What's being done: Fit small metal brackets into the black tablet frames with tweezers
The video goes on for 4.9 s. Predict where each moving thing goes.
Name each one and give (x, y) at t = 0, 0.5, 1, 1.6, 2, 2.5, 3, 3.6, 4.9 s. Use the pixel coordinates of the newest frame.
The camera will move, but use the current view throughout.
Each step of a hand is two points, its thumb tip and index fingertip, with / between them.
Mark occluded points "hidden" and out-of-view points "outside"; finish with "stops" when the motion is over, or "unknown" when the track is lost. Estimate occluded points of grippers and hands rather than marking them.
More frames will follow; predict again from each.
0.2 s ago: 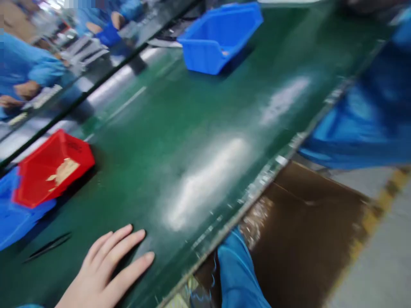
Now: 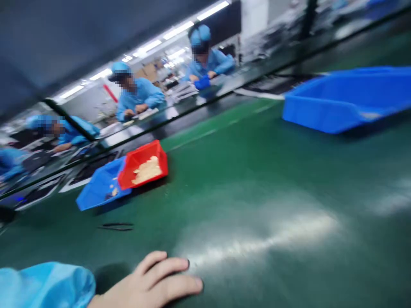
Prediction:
clear plastic bag: hidden hidden outside hidden (7, 263) (60, 251) (85, 221) stops
black tweezers: (116, 227) (116, 227) (116, 227) (116, 227) (116, 227) (87, 162) (115, 164) (65, 192) (73, 196)
small metal bracket: hidden hidden hidden hidden hidden hidden hidden (54, 191) (55, 202)

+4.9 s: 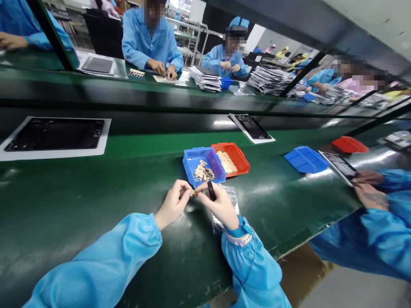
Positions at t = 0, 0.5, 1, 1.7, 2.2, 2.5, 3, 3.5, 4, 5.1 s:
black tweezers: (211, 190) (211, 191) (209, 192) (290, 195) (225, 197) (182, 226) (173, 210) (170, 212) (250, 209) (275, 179)
black tablet frame on white sheet: (252, 127) (252, 127) (252, 127) (252, 127) (252, 127) (252, 127) (252, 127) (252, 127) (252, 127) (196, 129)
small metal bracket: (194, 192) (197, 189) (195, 190) hidden hidden hidden (141, 212) (141, 218) (211, 198) (254, 170)
left hand: (189, 190)/(189, 190) (192, 190)/(195, 189) (192, 192)/(193, 190) (232, 152)/(233, 156) (221, 203)/(214, 215) (149, 247)/(146, 254) (133, 213)/(133, 218) (137, 216)/(136, 222) (123, 166)/(128, 168) (208, 121)/(205, 120)
right hand: (199, 193)/(196, 192) (199, 192)/(198, 194) (199, 193)/(198, 194) (285, 189)/(275, 178) (218, 233)/(217, 180) (163, 246)/(160, 204) (161, 213)/(160, 202) (159, 215)/(156, 210) (238, 204)/(233, 197) (272, 174)/(265, 173)

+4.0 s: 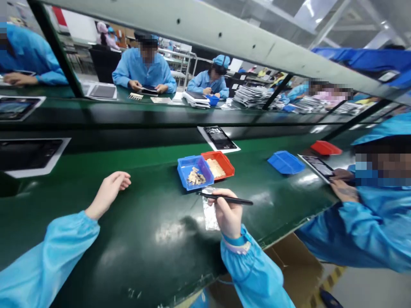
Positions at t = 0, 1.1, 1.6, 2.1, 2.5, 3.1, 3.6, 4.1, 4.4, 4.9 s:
black tweezers: (226, 198) (254, 179) (231, 188) (194, 203) (140, 224) (133, 217) (132, 218) (132, 218) (132, 220) (136, 217)
black tablet frame on white sheet: (219, 138) (204, 137) (131, 173) (140, 256) (132, 262) (135, 256) stops
small metal bracket: (198, 193) (237, 173) (213, 186) (172, 207) (111, 238) (110, 231) stops
left hand: (127, 174)/(130, 176) (198, 134)/(195, 134) (117, 183)/(116, 176) outside/(148, 298) (108, 240)/(105, 233) (92, 243)/(94, 245) (92, 244)/(94, 246) (92, 244)/(94, 246) (93, 246)/(104, 238) (93, 245)/(106, 235)
right hand: (217, 196)/(214, 191) (251, 176)/(246, 176) unknown

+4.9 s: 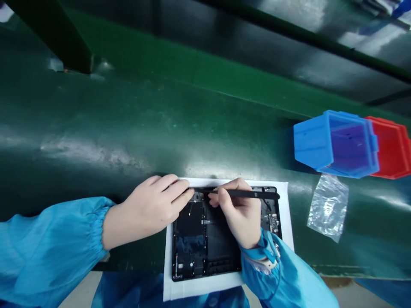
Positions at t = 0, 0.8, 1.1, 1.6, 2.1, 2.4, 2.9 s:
black tweezers: (241, 193) (271, 212) (195, 223) (213, 220) (214, 218) (280, 279) (406, 215)
black tablet frame on white sheet: (225, 233) (225, 233) (225, 233) (225, 233) (225, 233) (225, 233) (230, 246)
left hand: (179, 198)/(190, 191) (180, 199)/(203, 192) (177, 204)/(190, 191) (184, 223)/(190, 194) (182, 217)/(191, 193) (180, 219)/(193, 199) (213, 196)/(204, 195)
right hand: (215, 189)/(216, 194) (247, 194)/(238, 194) (191, 214)/(202, 212) (204, 199)/(205, 200) (208, 200)/(202, 192) (262, 229)/(261, 223) (407, 224)/(406, 223)

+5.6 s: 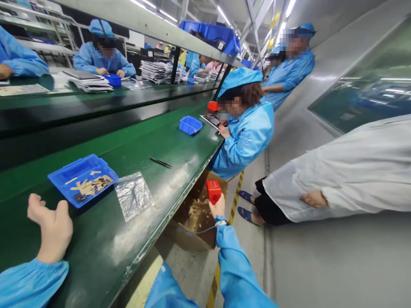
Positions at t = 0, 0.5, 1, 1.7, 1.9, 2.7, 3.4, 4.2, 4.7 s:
red plastic bin: (214, 191) (211, 200) (210, 206) (214, 203) (216, 199) (211, 206) (212, 197) (220, 206) (196, 199)
right hand: (210, 200)/(218, 193) (213, 213)/(217, 201) (215, 220)/(214, 207) (218, 209)/(221, 205) (220, 206)/(224, 203) (217, 217)/(214, 208) (216, 213)/(218, 202) (235, 210)/(228, 204) (213, 197)/(217, 184)

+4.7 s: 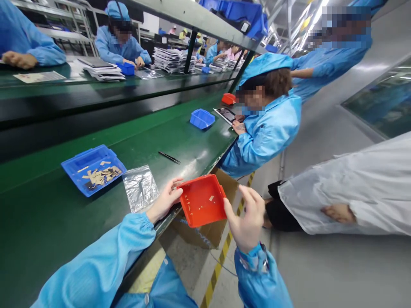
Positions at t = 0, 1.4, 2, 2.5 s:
red plastic bin: (203, 200) (201, 185) (195, 180) (188, 180)
left hand: (183, 189)/(183, 180) (180, 191)/(172, 177) (177, 188)/(167, 174) (169, 182)/(162, 174)
right hand: (222, 201)/(227, 187) (182, 186)/(182, 187) (185, 187)/(184, 187) (223, 195)/(222, 195)

